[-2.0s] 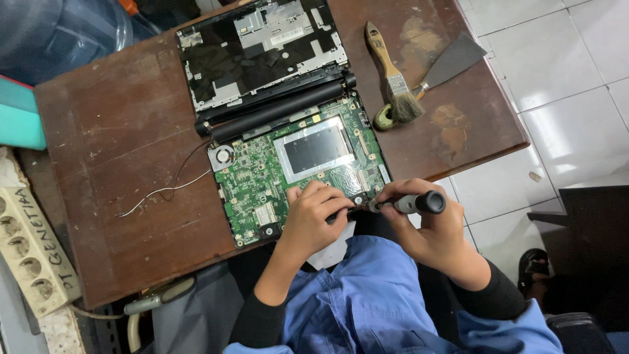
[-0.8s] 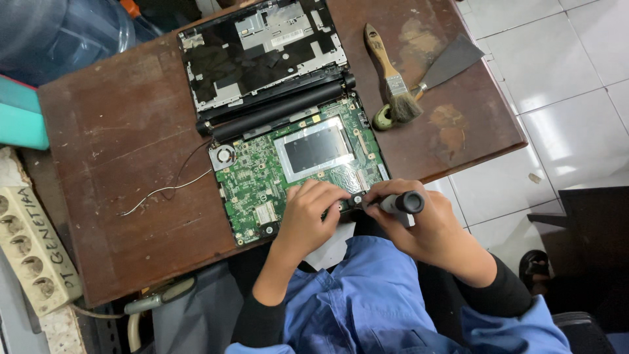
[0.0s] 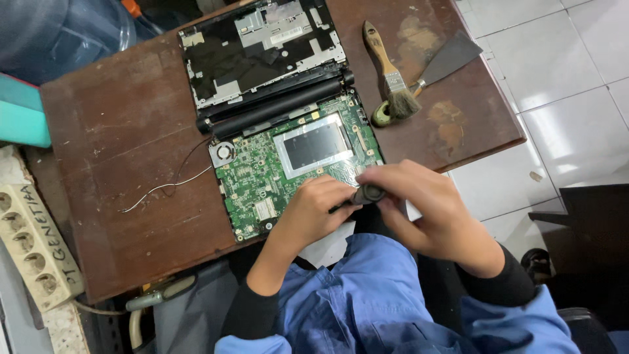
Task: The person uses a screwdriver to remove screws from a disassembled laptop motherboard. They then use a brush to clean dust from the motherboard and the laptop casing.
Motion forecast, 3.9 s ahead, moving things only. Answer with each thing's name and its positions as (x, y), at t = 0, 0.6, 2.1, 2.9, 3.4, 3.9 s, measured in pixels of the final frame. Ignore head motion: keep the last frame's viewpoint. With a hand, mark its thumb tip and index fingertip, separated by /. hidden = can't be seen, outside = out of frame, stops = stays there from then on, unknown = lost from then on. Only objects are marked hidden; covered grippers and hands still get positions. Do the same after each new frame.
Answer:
black and grey screwdriver: (366, 195) (356, 208) (356, 213) (361, 208) (363, 205) (367, 209)
left hand: (357, 205)/(359, 198) (367, 211)/(359, 194) (359, 210)/(361, 203) (361, 207)/(364, 200) (371, 208)/(361, 192) (358, 199)/(364, 196)
right hand: (381, 194)/(360, 173) (350, 216)/(344, 187) (364, 225)/(340, 197) (353, 214)/(337, 206) (361, 226)/(346, 187) (343, 212)/(362, 199)

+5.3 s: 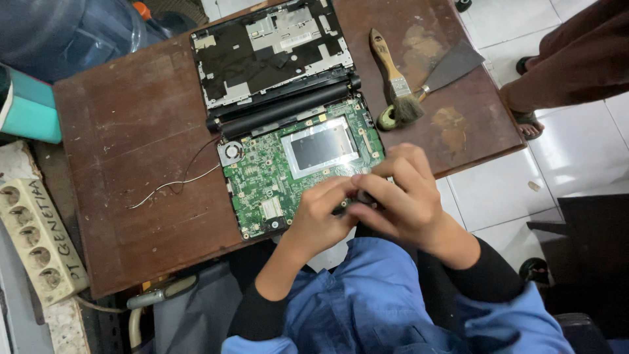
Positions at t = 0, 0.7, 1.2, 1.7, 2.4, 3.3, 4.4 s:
black and grey screwdriver: (365, 198) (378, 199) (373, 200) (370, 199) (375, 208) (469, 176) (403, 160)
left hand: (369, 200)/(366, 193) (362, 203)/(370, 190) (370, 200)/(374, 190) (370, 212)/(367, 201) (374, 209)/(373, 199) (226, 217)/(222, 203) (237, 214)/(229, 191)
right hand: (349, 207)/(353, 179) (358, 226)/(367, 175) (348, 200)/(374, 184) (353, 208)/(365, 190) (360, 213)/(362, 195) (477, 189)/(475, 182) (414, 196)/(395, 158)

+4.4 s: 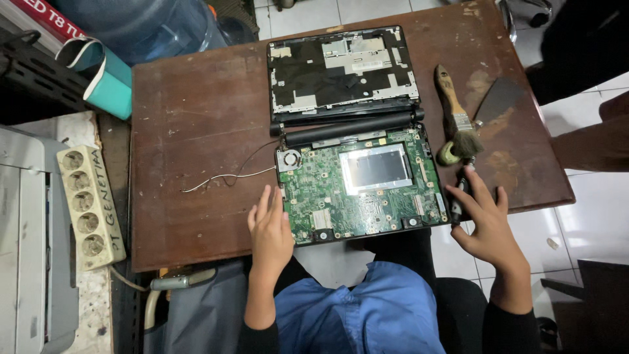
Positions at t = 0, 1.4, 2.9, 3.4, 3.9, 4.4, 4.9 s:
black and grey screwdriver: (461, 192) (460, 161) stops
left hand: (283, 213)/(279, 190) (292, 145)/(292, 128) (304, 151)/(299, 129) (306, 151)/(298, 138) (305, 150)/(298, 137) (304, 151)/(296, 137) (302, 150)/(293, 126)
right hand: (458, 229)/(446, 188) (446, 125)/(437, 107) (426, 66)/(416, 47) (424, 162)/(422, 147) (427, 162)/(421, 148) (429, 156)/(427, 145) (456, 211)/(453, 203)

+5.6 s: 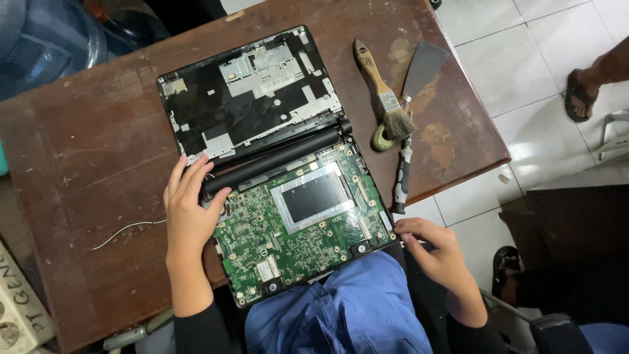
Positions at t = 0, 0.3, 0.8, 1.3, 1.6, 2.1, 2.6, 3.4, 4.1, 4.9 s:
left hand: (227, 190)/(213, 167) (227, 190)/(214, 166) (203, 251)/(206, 237) (237, 307)/(238, 303) (236, 312)/(232, 310) (238, 311)/(233, 312) (241, 312)/(231, 316) (243, 313)/(234, 301) (246, 308)/(239, 301) (224, 305)/(233, 307)
right hand: (405, 235)/(397, 235) (404, 238)/(396, 234) (395, 242)/(393, 228) (403, 236)/(403, 224) (408, 239)/(408, 227) (408, 236)/(409, 226) (412, 235)/(413, 225) (409, 236)/(410, 225) stops

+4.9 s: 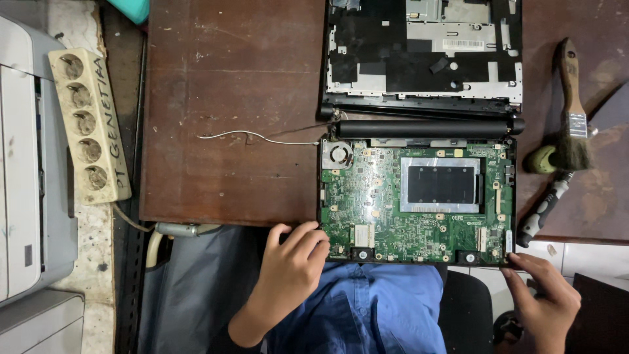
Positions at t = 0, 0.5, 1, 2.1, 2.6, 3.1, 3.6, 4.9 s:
left hand: (317, 244)/(322, 250) (326, 242)/(322, 252) (353, 150)/(358, 130) (345, 126)/(345, 117) (335, 139)/(336, 124) (339, 140)/(341, 122) (343, 136)/(341, 121) (338, 134)/(346, 119)
right hand: (505, 265)/(512, 258) (511, 272)/(515, 246) (405, 153)/(392, 122) (383, 138)/(373, 120) (361, 140)/(360, 144) (368, 138)/(359, 133) (391, 137)/(377, 120) (351, 165)/(349, 163)

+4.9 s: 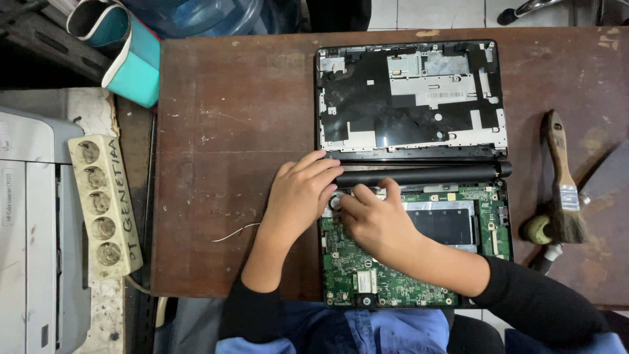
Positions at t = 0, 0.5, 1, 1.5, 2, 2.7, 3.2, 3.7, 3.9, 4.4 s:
left hand: (336, 187)/(343, 171) (336, 186)/(343, 172) (334, 187)/(342, 173) (336, 188)/(342, 174) (334, 184)/(341, 175) (334, 188)/(341, 175) (336, 208)/(342, 172) (330, 199)/(343, 175) (329, 190)/(342, 174) (305, 163)/(314, 162)
right hand: (351, 215)/(348, 212) (352, 211)/(354, 213) (352, 211)/(355, 211) (349, 206)/(354, 209) (357, 208)/(358, 211) (352, 208)/(353, 210) (351, 206)/(358, 213) (352, 206)/(355, 212) (379, 207)/(375, 212) (532, 183)/(556, 167)

